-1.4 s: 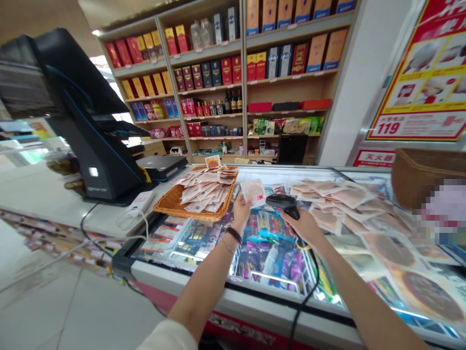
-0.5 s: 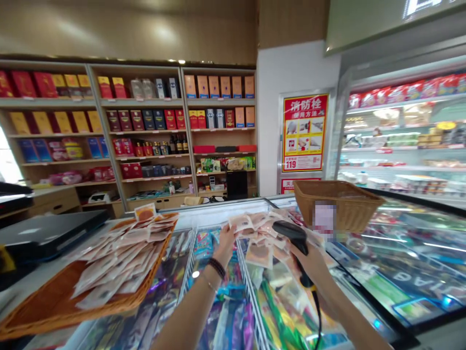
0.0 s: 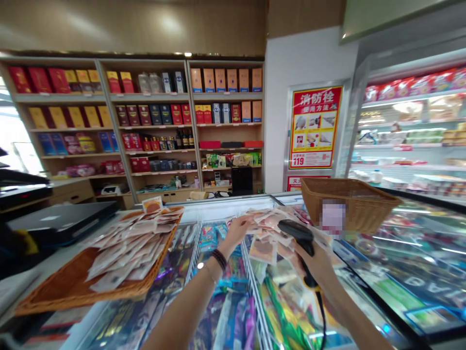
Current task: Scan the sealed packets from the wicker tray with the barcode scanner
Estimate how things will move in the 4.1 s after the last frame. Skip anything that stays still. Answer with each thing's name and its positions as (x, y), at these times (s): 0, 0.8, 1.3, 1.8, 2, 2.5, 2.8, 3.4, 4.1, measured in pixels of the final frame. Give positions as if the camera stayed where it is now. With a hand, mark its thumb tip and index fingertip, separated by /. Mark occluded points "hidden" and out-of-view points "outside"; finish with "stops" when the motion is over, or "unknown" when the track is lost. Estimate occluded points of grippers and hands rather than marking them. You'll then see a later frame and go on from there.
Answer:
black handheld barcode scanner: (299, 233) (204, 238) (204, 243) (211, 240) (219, 236) (224, 241) (224, 241) (264, 226) (291, 229)
white sealed packet: hidden hidden hidden (179, 221) (199, 217) (202, 231) (201, 231) (230, 228) (257, 216)
left hand: (253, 219)/(255, 220) (116, 256)/(107, 255) unknown
right hand: (290, 239)/(299, 257) (197, 247)/(208, 258) (195, 257)/(207, 266) (202, 253)/(212, 261) (212, 248)/(220, 257) (222, 252)/(229, 261) (223, 252)/(229, 261) (259, 235)/(266, 246) (284, 237)/(292, 252)

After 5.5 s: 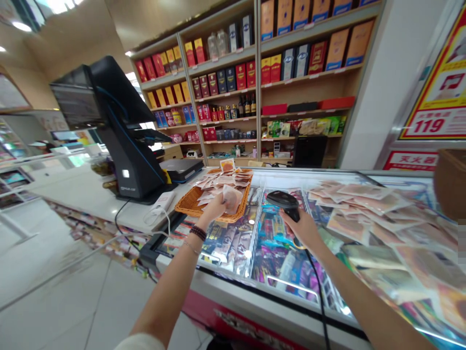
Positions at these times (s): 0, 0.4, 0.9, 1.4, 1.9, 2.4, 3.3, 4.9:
black handheld barcode scanner: (285, 201) (301, 200) (289, 207) (288, 207) (358, 202) outside (301, 194) (306, 198)
white sealed packet: (232, 198) (263, 184) (268, 194) (268, 195) (288, 197) (372, 192) hidden hidden
left hand: (229, 201)/(226, 199) (261, 187)/(261, 186) (270, 199)/(267, 193) (270, 199)/(268, 192) (287, 199)/(284, 196) (378, 196)/(373, 196) (221, 190)/(214, 183) (233, 194)/(233, 191)
right hand: (279, 211)/(284, 219) (292, 207)/(297, 219) (287, 216)/(292, 225) (286, 217)/(292, 227) (350, 209)/(356, 223) (462, 229)/outside (293, 201)/(300, 213) (297, 207)/(304, 217)

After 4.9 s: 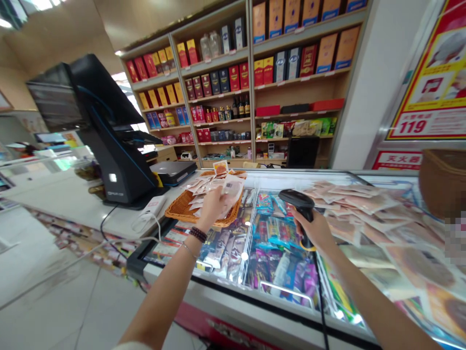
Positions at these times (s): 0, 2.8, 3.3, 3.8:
black handheld barcode scanner: (299, 200) hidden (290, 193) (276, 204)
white sealed packet: (232, 190) (334, 191) hidden hidden
white sealed packet: hidden (223, 201) (223, 201) (217, 191)
left hand: (225, 197)/(226, 194) (324, 198)/(329, 200) (223, 200)/(222, 192) (217, 200)/(212, 195)

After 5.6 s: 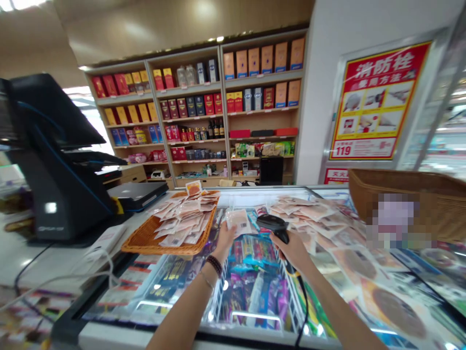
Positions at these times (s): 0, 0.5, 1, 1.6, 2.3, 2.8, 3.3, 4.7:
black handheld barcode scanner: (274, 225) (303, 223) (337, 221) (247, 216) (247, 221) (249, 222) (254, 222) (270, 224)
white sealed packet: (239, 222) (294, 204) (293, 208) hidden hidden hidden hidden hidden
white sealed packet: hidden hidden hidden hidden (198, 223) (198, 225) (195, 225) (250, 218)
left hand: (239, 222)/(235, 219) (295, 202)/(292, 203) (285, 210)/(286, 210) (190, 228)/(191, 220) (192, 225)/(193, 225) (197, 231)/(190, 223) (196, 230)/(184, 224) (251, 223)/(247, 215)

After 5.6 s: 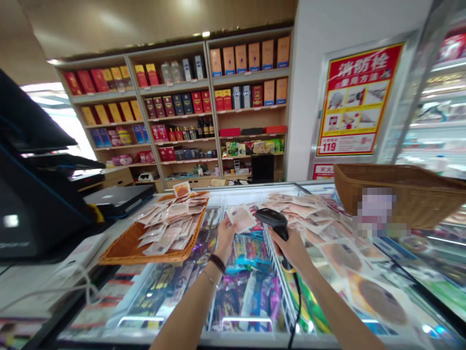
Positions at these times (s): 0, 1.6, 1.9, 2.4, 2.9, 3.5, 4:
black handheld barcode scanner: (273, 220) (243, 217) (252, 218) (250, 219) (250, 219) (258, 218) (261, 220)
white sealed packet: hidden hidden hidden hidden (180, 232) (219, 216) hidden
left hand: (240, 222)/(236, 216) (183, 241)/(173, 236) (181, 236)/(179, 238) (193, 220)/(194, 221) (187, 234)/(178, 232) (218, 215)/(218, 212) unknown
right hand: (268, 228)/(276, 241) (236, 228)/(246, 239) (245, 227)/(253, 237) (242, 228)/(251, 240) (242, 228)/(251, 239) (249, 226)/(257, 238) (257, 228)/(264, 239)

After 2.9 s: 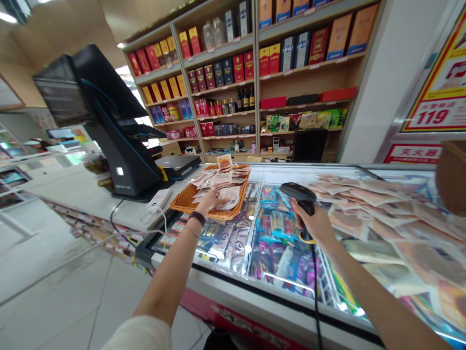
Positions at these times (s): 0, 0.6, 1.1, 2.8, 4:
black handheld barcode scanner: (300, 194) (310, 195) (312, 198) (463, 213) (290, 195)
white sealed packet: (226, 196) (266, 186) hidden (350, 207) (351, 226)
left hand: (230, 200)/(222, 197) (262, 186)/(261, 184) unknown
right hand: (290, 202)/(298, 214) (299, 202)/(305, 216) (307, 205)/(314, 217) (436, 217)/(445, 239) (283, 203)/(290, 214)

